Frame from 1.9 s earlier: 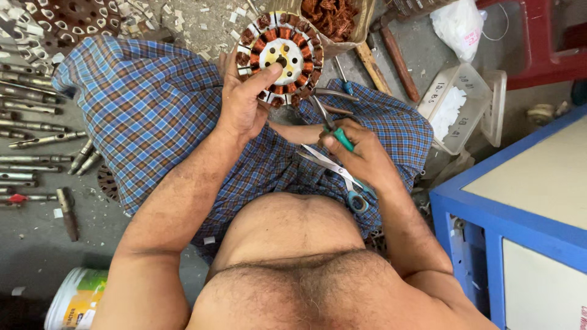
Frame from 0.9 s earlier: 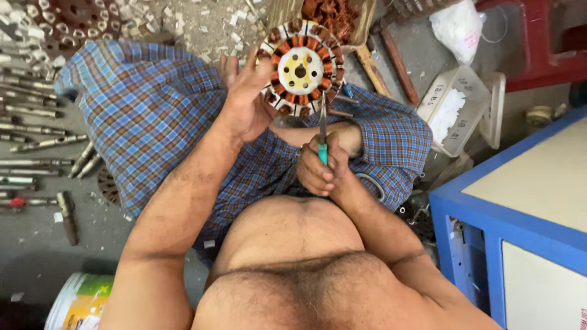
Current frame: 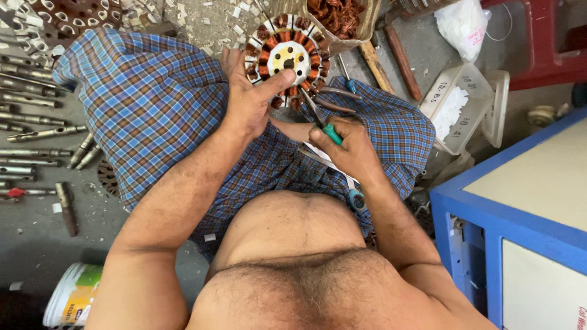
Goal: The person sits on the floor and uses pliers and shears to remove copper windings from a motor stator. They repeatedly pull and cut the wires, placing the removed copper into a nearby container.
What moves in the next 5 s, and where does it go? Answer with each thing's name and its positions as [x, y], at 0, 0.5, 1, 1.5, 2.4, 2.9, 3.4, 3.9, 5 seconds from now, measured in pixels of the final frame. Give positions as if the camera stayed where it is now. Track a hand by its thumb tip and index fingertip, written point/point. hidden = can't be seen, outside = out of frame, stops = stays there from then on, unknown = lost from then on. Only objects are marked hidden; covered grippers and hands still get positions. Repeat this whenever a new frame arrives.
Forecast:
round motor stator with copper windings: [288, 61] [302, 75] [277, 53] [284, 56] [279, 53] [288, 56] [299, 69] [303, 80] [283, 62]
needle-nose pliers with green handles: [322, 124] [320, 144] [287, 142] [318, 123] [314, 136] [340, 127] [341, 128] [330, 140] [338, 129]
left hand: [286, 76]/[261, 44] [296, 86]/[295, 50] [270, 59]/[249, 40] [284, 69]/[256, 40] [277, 66]/[259, 36] [284, 71]/[259, 37] [296, 89]/[283, 57] [303, 93]/[290, 60] [282, 78]/[261, 43]
right hand: [312, 135]/[315, 145] [335, 133]/[332, 165] [291, 153]/[278, 158] [308, 133]/[319, 137] [315, 152]/[303, 153] [332, 140]/[332, 139] [331, 141]/[336, 145] [322, 145]/[327, 168] [332, 143]/[330, 140]

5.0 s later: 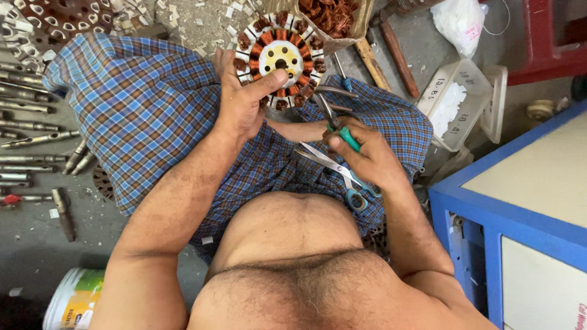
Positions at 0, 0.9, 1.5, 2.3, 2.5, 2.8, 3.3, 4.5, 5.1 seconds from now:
round motor stator with copper windings: [280, 61] [296, 80] [324, 90] [358, 19] [358, 25] [351, 25] [347, 26] [350, 9] [356, 16]
needle-nose pliers with green handles: [337, 127] [318, 149] [381, 80] [390, 107] [388, 106] [370, 109] [353, 116] [409, 86] outside
left hand: [279, 77]/[257, 43] [293, 95]/[287, 58] [289, 59]/[308, 36] outside outside outside outside [324, 13]/outside outside
right hand: [330, 142]/[328, 139] [333, 170]/[317, 179] [333, 104]/[363, 83] [390, 126]/[399, 112] [391, 124]/[398, 110] [358, 131]/[376, 121] [338, 126]/[347, 131] [411, 102]/[388, 116] [498, 36]/[514, 21]

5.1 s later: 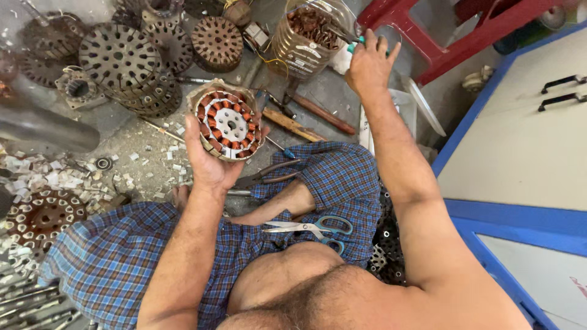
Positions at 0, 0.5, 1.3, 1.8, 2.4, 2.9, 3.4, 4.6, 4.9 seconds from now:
needle-nose pliers with green handles: [351, 39] [286, 145] [287, 157] [278, 164] [275, 160] [300, 137] [354, 44] [279, 159] [274, 167]
left hand: [184, 117]/[227, 94] [188, 120]/[226, 100] [195, 123]/[225, 102] [198, 122]/[227, 105] [208, 130]/[226, 102] [187, 122]/[224, 100] [181, 115]/[218, 93] [191, 123]/[189, 96] [196, 125]/[188, 98]
right hand: [357, 63]/[359, 50] [296, 160]/[294, 148] [289, 173]/[292, 161] [272, 179]/[280, 172] [276, 168]/[279, 187] [313, 154]/[305, 171] [358, 51]/[362, 51] [286, 176]/[288, 164] [270, 183]/[269, 177]

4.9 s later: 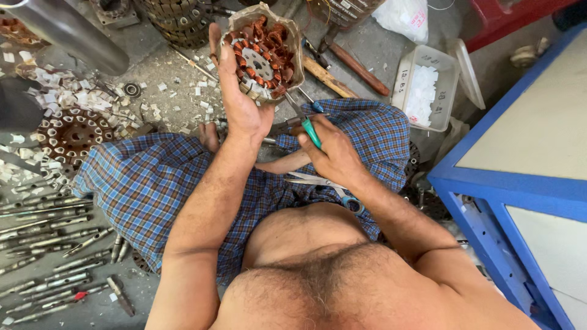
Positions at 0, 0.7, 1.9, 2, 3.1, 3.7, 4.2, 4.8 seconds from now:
needle-nose pliers with green handles: [305, 121] [311, 122] [328, 102] [323, 102] [303, 114] [331, 109] outside [324, 101]
left hand: [226, 56]/[216, 21] [239, 61]/[246, 15] [217, 46]/[258, 28] [226, 47]/[264, 28] [237, 60]/[264, 39] [227, 62]/[265, 34] [181, 35]/[238, 13] [209, 38]/[264, 24]
right hand: [298, 138]/[296, 131] [330, 123]/[328, 152] [339, 121]/[339, 103] [334, 118]/[332, 103] [296, 135]/[298, 123] [349, 116]/[339, 138] [417, 10]/outside [337, 117]/[332, 99]

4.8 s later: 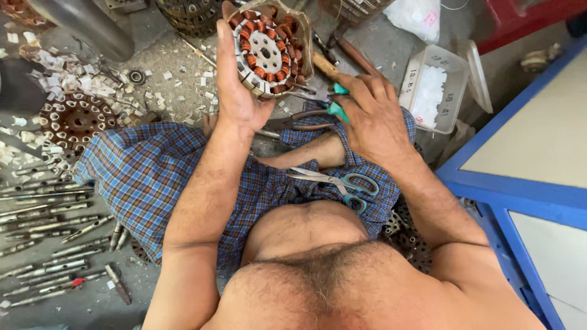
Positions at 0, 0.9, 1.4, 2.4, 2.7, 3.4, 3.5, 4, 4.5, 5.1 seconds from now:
needle-nose pliers with green handles: [328, 99] [320, 108] [321, 108] [309, 110] [359, 77] [352, 75] [334, 91] [328, 100] [311, 117] [309, 113]
left hand: [217, 30]/[272, 18] [223, 42]/[255, 19] [235, 49]/[232, 9] [247, 63]/[234, 16] [212, 51]/[233, 13] [200, 37]/[264, 18] [210, 34]/[265, 15] [238, 41]/[267, 10] [247, 47]/[276, 31] [243, 47]/[274, 32]
right hand: [341, 116]/[337, 98] [327, 129]/[328, 111] [330, 130]/[332, 112] [307, 126]/[306, 142] [365, 98]/[347, 112] [358, 96]/[358, 78] [345, 111]/[343, 93] [338, 117]/[337, 102] [313, 138]/[313, 132] [307, 133]/[308, 124]

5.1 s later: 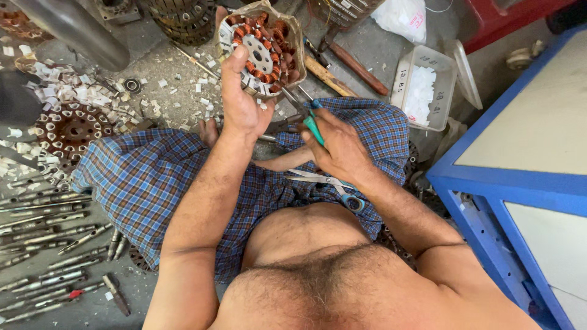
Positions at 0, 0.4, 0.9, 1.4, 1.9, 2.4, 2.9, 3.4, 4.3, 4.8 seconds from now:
round motor stator with copper windings: [253, 57] [254, 60] [255, 65] [252, 58] [252, 50] [255, 57] [250, 54] [248, 57] [271, 68] [260, 63]
needle-nose pliers with green handles: [305, 115] [304, 109] [304, 113] [442, 6] [381, 25] [314, 99] [315, 109] [302, 119] [302, 132] [366, 37]
left hand: [238, 51]/[269, 35] [238, 56]/[267, 41] [239, 58]/[259, 29] [214, 40]/[249, 20] [219, 31]/[262, 9] [233, 48]/[265, 33] [233, 49]/[267, 32] [239, 56]/[266, 40] [253, 60]/[286, 41] [215, 51]/[271, 32]
right hand: [304, 134]/[305, 126] [301, 129]/[307, 114] [305, 123]/[308, 144] [423, 17]/[419, 12] [385, 52]/[385, 30] [335, 115]/[327, 100] [321, 130]/[320, 113] [296, 140]/[293, 131] [323, 141]/[318, 162] [354, 63]/[347, 59]

